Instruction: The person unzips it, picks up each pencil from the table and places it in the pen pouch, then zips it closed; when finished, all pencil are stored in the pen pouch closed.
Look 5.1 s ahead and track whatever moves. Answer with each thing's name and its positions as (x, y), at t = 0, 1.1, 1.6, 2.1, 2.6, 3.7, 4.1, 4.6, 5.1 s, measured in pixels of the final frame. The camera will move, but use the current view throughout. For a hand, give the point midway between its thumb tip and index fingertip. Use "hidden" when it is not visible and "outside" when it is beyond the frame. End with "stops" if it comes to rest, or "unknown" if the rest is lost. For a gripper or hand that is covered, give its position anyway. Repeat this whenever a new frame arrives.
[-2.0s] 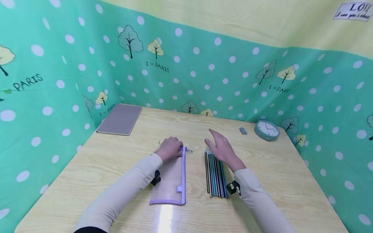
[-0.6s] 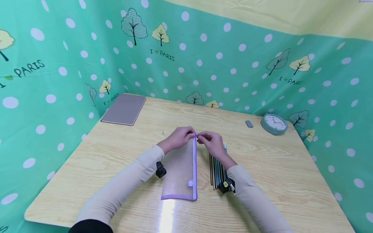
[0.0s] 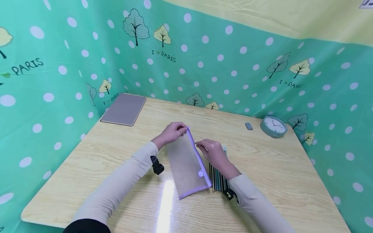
translucent pen pouch with purple zipper: (188, 163) (182, 152) (187, 140) (186, 141) (183, 146) (182, 146) (181, 145) (182, 146) (184, 142)
light blue pencil: (228, 168) (228, 168) (228, 168) (228, 168) (228, 168) (227, 168) (229, 158) (193, 125) (196, 129)
left hand: (185, 129) (173, 120) (178, 122) (180, 139) (176, 138) stops
right hand: (195, 145) (204, 162) (195, 159) (183, 161) (218, 141) (224, 150) (229, 139) (201, 107) (199, 115)

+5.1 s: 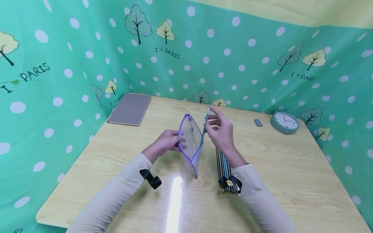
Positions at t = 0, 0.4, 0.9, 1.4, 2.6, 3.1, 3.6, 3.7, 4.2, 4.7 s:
light blue pencil: (204, 129) (206, 131) (204, 130) (191, 134) (188, 134) (188, 134) (188, 133) (188, 131) hidden hidden
dark blue striped pencil: (235, 168) (235, 168) (235, 168) (235, 168) (232, 169) (228, 139) (201, 119) (197, 119) (190, 127) (191, 130)
right hand: (206, 115) (207, 120) (203, 122) (220, 127) (229, 150) (238, 119) (215, 96) (211, 96) (196, 107) (194, 114)

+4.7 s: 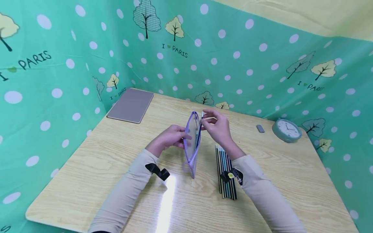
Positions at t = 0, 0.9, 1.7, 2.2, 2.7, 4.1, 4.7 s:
dark blue striped pencil: (199, 134) (192, 140) hidden hidden hidden hidden hidden
dark striped pencil: (233, 175) (233, 175) (233, 173) (235, 161) (220, 124) (195, 134) (191, 138)
right hand: (200, 116) (216, 125) (228, 153) (233, 138) (232, 101) (195, 118) (222, 124)

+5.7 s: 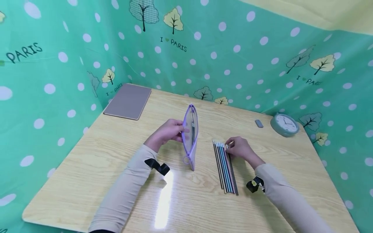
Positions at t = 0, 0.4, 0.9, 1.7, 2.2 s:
black striped pencil: (232, 170) (242, 140) (215, 115) (200, 125) (199, 127)
right hand: (226, 148) (248, 118) (231, 93) (205, 107) (200, 110)

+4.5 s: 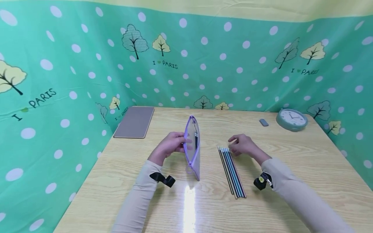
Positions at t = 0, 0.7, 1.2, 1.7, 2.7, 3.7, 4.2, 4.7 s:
red striped pencil: (237, 173) (237, 173) (234, 156) (220, 132) (196, 133) (196, 140) hidden hidden
right hand: (227, 145) (228, 152) (232, 134) (229, 110) (193, 118) (203, 122) (223, 134) (225, 149)

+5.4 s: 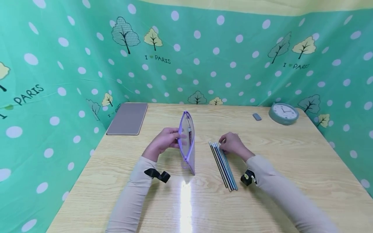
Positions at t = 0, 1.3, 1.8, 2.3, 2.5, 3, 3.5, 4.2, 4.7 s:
light blue pencil: (228, 166) (199, 129) (193, 130) (191, 132) (191, 132) (189, 136) hidden hidden hidden
light blue pencil: (226, 166) (226, 166) (226, 166) (226, 166) (226, 166) (226, 166) (226, 166) (227, 165) (212, 136)
right hand: (218, 146) (209, 101) (195, 109) (189, 117) (189, 118) (195, 121) (216, 143) (216, 145) (217, 115)

